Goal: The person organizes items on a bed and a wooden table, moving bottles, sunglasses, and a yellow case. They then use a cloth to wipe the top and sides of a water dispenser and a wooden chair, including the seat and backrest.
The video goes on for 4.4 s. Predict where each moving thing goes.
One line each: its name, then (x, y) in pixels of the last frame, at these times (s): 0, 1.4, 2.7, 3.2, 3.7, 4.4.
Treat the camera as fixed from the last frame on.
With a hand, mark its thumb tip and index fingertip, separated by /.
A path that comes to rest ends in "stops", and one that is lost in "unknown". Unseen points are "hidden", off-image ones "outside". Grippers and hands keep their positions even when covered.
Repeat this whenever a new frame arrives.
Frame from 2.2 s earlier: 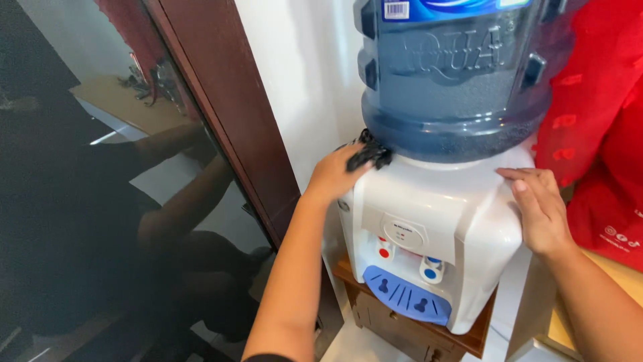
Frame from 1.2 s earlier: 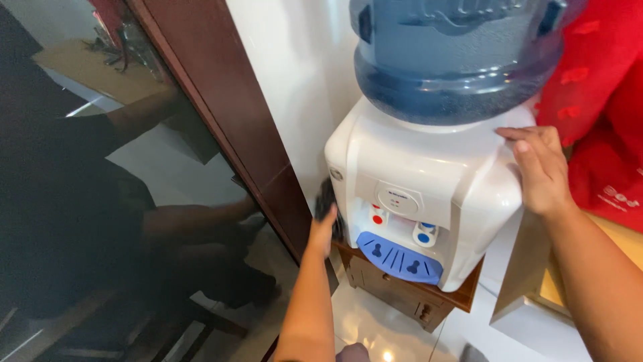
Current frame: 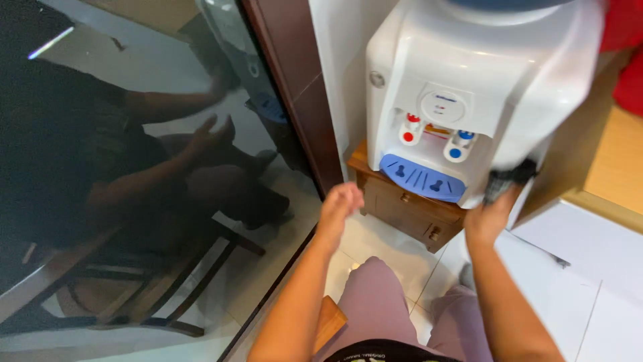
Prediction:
black checked cloth: (507, 181) (393, 275) outside outside (375, 279) (382, 253)
wooden armchair: (328, 322) (328, 322) outside outside outside outside
left hand: (348, 190)/(353, 184) (340, 303)/(327, 289) outside unknown
right hand: (488, 202)/(522, 177) (395, 259)/(389, 258) outside outside (378, 273)/(376, 264) (392, 247)/(386, 231)

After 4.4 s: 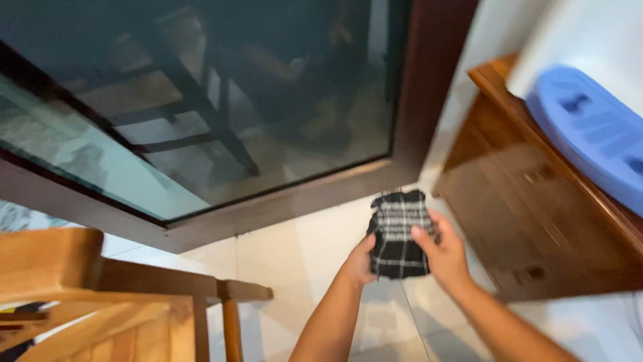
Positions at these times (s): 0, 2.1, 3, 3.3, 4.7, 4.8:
black checked cloth: (401, 234) (501, 247) (526, 268) (559, 292) (578, 239) (530, 245)
wooden drawer with knob: (537, 176) (537, 176) (537, 176) (537, 176) (504, 211) (508, 213)
left hand: (372, 234)/(395, 227) (507, 266)/(491, 243) (504, 272)/(500, 258) (532, 293)/(535, 270) (471, 224)/(460, 222) (471, 229)/(462, 224)
right hand: (416, 231)/(419, 212) outside (642, 280)/(640, 275) (572, 302)/(612, 268) (616, 272)/(638, 254) (556, 269)/(535, 243)

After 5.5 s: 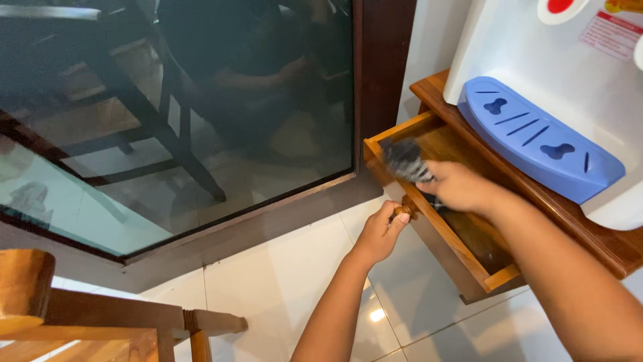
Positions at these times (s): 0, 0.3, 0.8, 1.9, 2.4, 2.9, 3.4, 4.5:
black checked cloth: (410, 166) (470, 225) (423, 230) (451, 229) (414, 177) (393, 181) (454, 220) (416, 200)
wooden drawer with knob: (442, 206) (430, 194) (436, 169) (444, 153) stops
wooden cabinet door: (434, 207) (434, 207) (434, 207) (424, 201) (374, 192) (357, 204) (358, 196) (420, 182)
left hand: (406, 215)/(403, 213) (431, 260)/(389, 207) (451, 207)/(427, 174) (454, 285)/(447, 274) (336, 255)/(347, 247) (303, 254)/(317, 240) (298, 251)/(313, 229) (408, 271)/(407, 259)
right hand: (425, 187)/(422, 177) (521, 264)/(488, 223) (478, 247)/(453, 198) (477, 245)/(489, 227) (415, 203)/(425, 186) (368, 207)/(392, 185) (438, 234)/(452, 209) (404, 247)/(403, 236)

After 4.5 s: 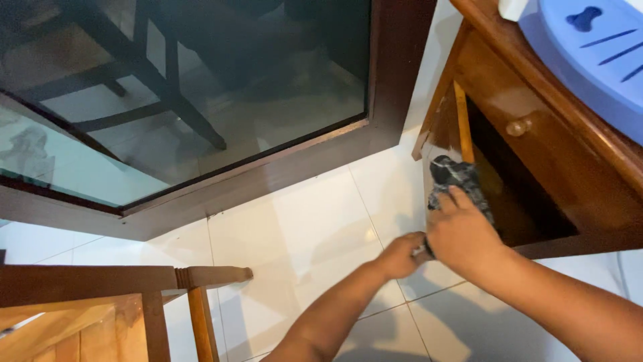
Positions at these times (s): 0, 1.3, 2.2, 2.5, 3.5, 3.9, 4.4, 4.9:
black checked cloth: (457, 188) (365, 201) outside outside outside outside outside (6, 236)
left hand: (433, 257)/(432, 244) (285, 336)/(261, 295) outside outside outside outside outside outside
right hand: (439, 239)/(438, 226) (376, 204)/(358, 190) outside/(94, 353) outside outside outside outside (11, 267)/(22, 228)

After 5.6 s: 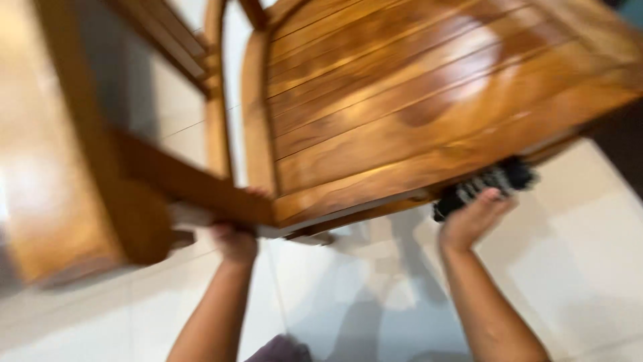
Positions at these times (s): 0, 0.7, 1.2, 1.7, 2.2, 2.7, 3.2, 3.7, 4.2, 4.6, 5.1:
black checked cloth: (484, 187) (271, 267) (312, 253) (275, 250) (319, 274) outside outside outside outside outside outside
left hand: (200, 242)/(218, 202) (225, 216)/(249, 191) (234, 224)/(250, 202) (56, 259)/(134, 196) (210, 342)/(168, 282) (396, 298)/(392, 229) (390, 305)/(389, 245) (352, 253)/(342, 220) outside (192, 104)/(115, 29) (99, 120)/(43, 62)
right hand: (480, 196)/(499, 192) (277, 281)/(273, 272) (321, 272)/(313, 269) (275, 286)/(259, 271) (327, 289)/(316, 280) outside outside outside outside outside outside

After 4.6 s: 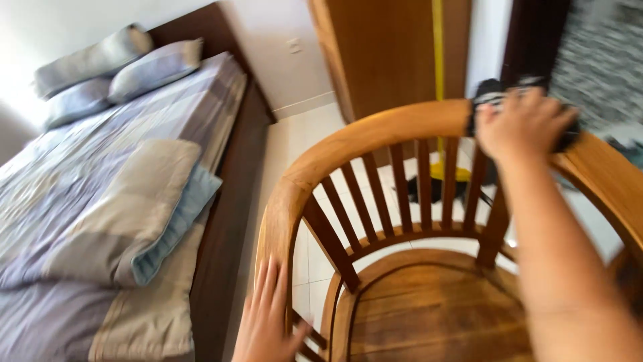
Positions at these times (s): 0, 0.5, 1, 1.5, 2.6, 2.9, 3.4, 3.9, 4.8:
black checked cloth: (517, 111) (343, 91) (218, 338) (233, 291) (410, 158) (460, 120) (420, 182) (398, 201) (352, 151)
left hand: (309, 320)/(280, 262) (254, 333)/(240, 289) outside/(99, 311) (151, 299)/(160, 258) (245, 254)/(250, 240) (265, 266)/(255, 237) (269, 263)/(271, 237) (273, 267)/(273, 245) (264, 256)/(258, 236)
right hand: (486, 107)/(513, 91) (340, 101)/(349, 90) outside (236, 325)/(221, 305) unknown

